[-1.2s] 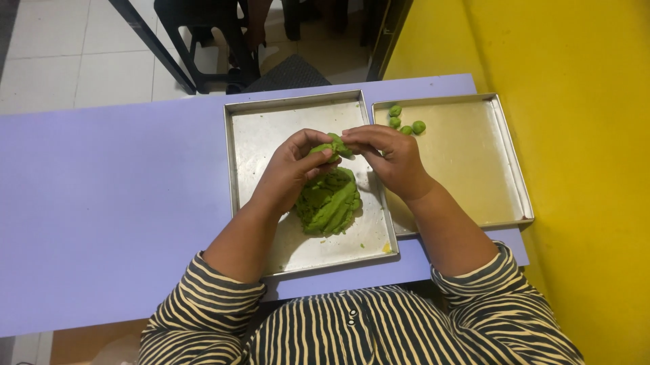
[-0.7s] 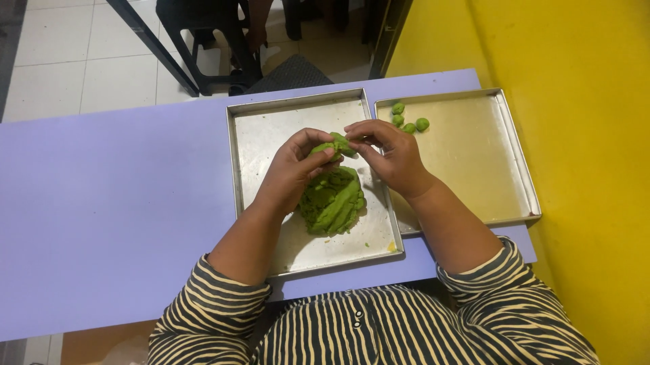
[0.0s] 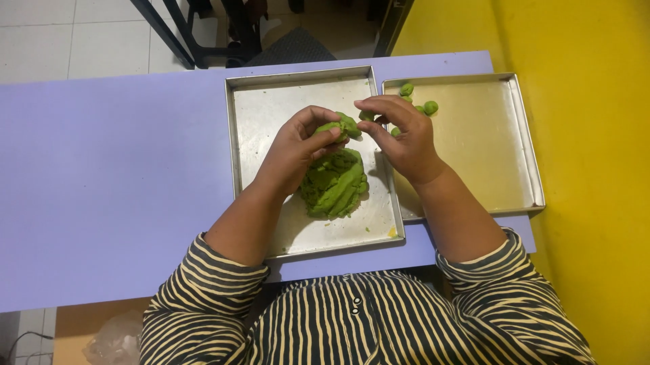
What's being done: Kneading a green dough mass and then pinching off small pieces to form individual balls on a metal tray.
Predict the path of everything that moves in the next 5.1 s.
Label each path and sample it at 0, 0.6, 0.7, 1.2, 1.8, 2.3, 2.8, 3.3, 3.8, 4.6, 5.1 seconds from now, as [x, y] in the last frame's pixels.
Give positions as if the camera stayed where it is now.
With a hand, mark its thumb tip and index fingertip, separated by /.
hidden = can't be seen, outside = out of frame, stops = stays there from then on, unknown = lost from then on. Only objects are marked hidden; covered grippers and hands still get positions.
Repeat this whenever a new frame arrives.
small green dough ball: [367, 116] [365, 116] [362, 116] [366, 116] [364, 113] [365, 110] [368, 111] [365, 111] [365, 112] [372, 104] [392, 99]
right hand: [357, 123]/[360, 106] [361, 120]/[364, 105] [363, 116]/[362, 103] [362, 120]/[365, 104] [367, 115]/[366, 100] [367, 116]/[366, 99] [368, 114]/[369, 102] [367, 110]/[363, 104] [369, 110]/[363, 100] [384, 103]/[377, 91] [394, 97]/[395, 82]

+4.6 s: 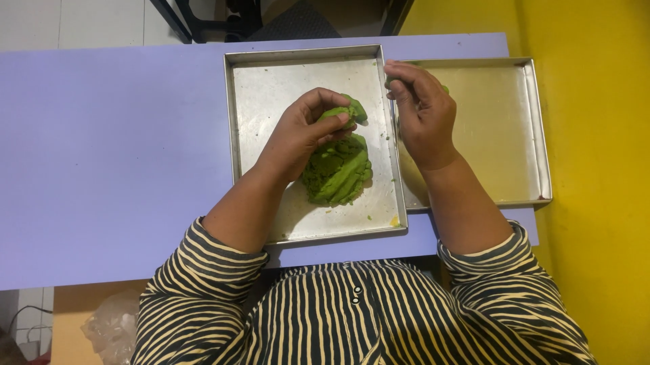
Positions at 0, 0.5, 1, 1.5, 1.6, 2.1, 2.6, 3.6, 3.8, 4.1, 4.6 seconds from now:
small green dough ball: [391, 83] [414, 78] [423, 123] [423, 123] [423, 123] [423, 123] [423, 123] [423, 123] [423, 123] hidden hidden
small green dough piece: hidden hidden hidden hidden hidden hidden hidden hidden hidden [362, 109] [373, 96]
right hand: [396, 84]/[389, 70] [407, 78]/[409, 61] [481, 46]/[484, 36] [352, 131]/[360, 96] [344, 137]/[355, 98] [349, 127]/[356, 119] [364, 123]/[357, 110] [349, 124]/[346, 113] [351, 123]/[349, 115] [359, 117]/[358, 95] [370, 103]/[370, 86]

